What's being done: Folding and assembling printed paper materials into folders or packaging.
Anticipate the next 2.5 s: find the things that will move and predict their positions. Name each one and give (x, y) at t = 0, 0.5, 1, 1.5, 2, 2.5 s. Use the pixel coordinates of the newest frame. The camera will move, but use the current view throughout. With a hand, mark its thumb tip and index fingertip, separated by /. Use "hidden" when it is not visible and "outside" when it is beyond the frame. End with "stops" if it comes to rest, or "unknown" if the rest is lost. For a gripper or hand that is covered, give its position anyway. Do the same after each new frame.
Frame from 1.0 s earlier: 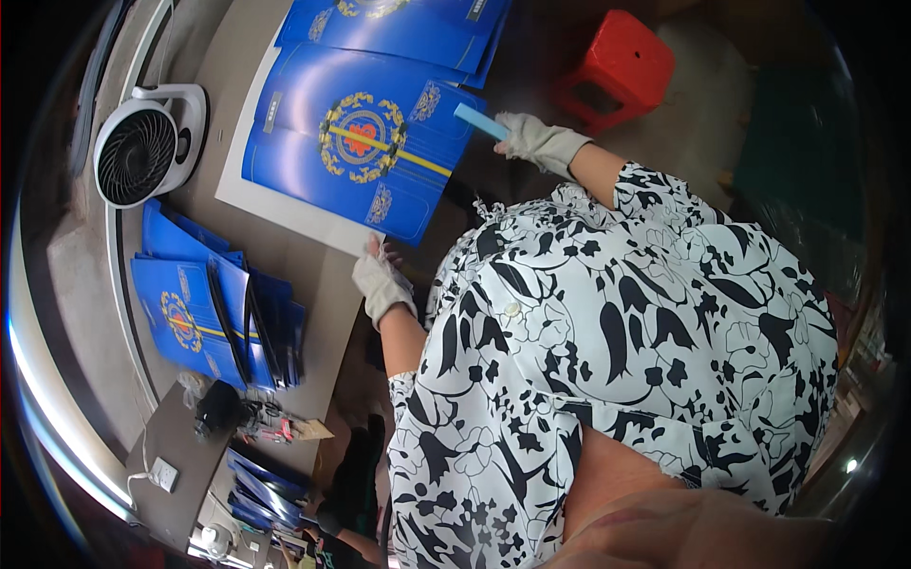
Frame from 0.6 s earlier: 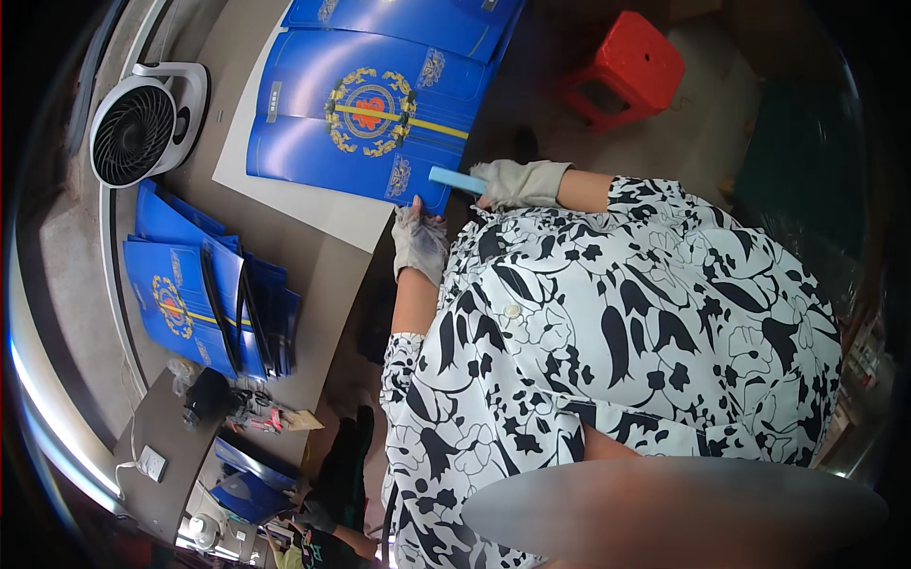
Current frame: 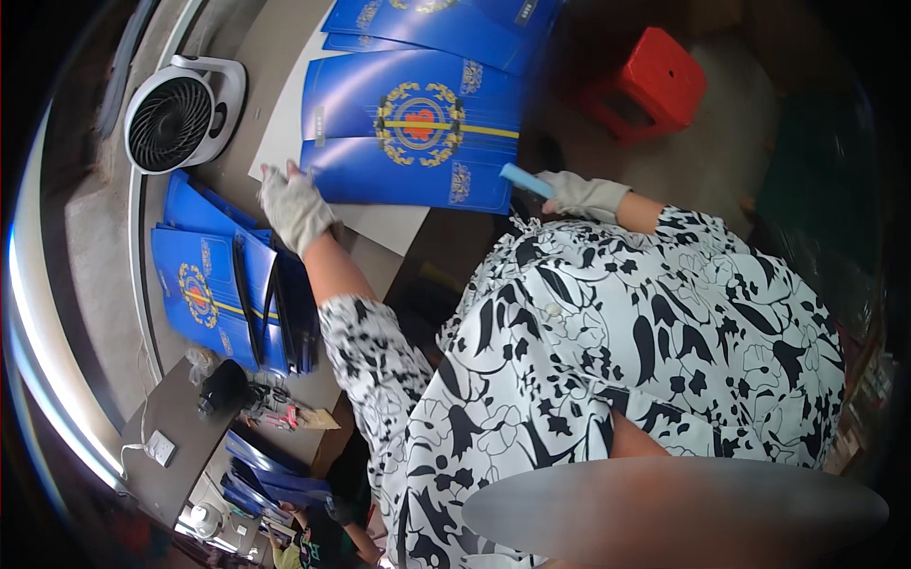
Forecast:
blue printed paper folder with gold emblem: (410, 125) (418, 174) (422, 127) (391, 127) (390, 127) (400, 118)
light blue creasing stick: (528, 181) (550, 172) (547, 124) (526, 153) (505, 153) (516, 138)
left hand: (290, 162)/(266, 167) (315, 221)/(314, 224) (389, 219)/(391, 211) (423, 200)/(428, 194) (438, 181)/(453, 186) (409, 207)/(427, 209)
right hand: (542, 212)/(528, 186) (564, 207)/(550, 175) (540, 158)/(557, 140) (530, 188)/(532, 162) (513, 171)/(512, 170) (518, 167)/(520, 151)

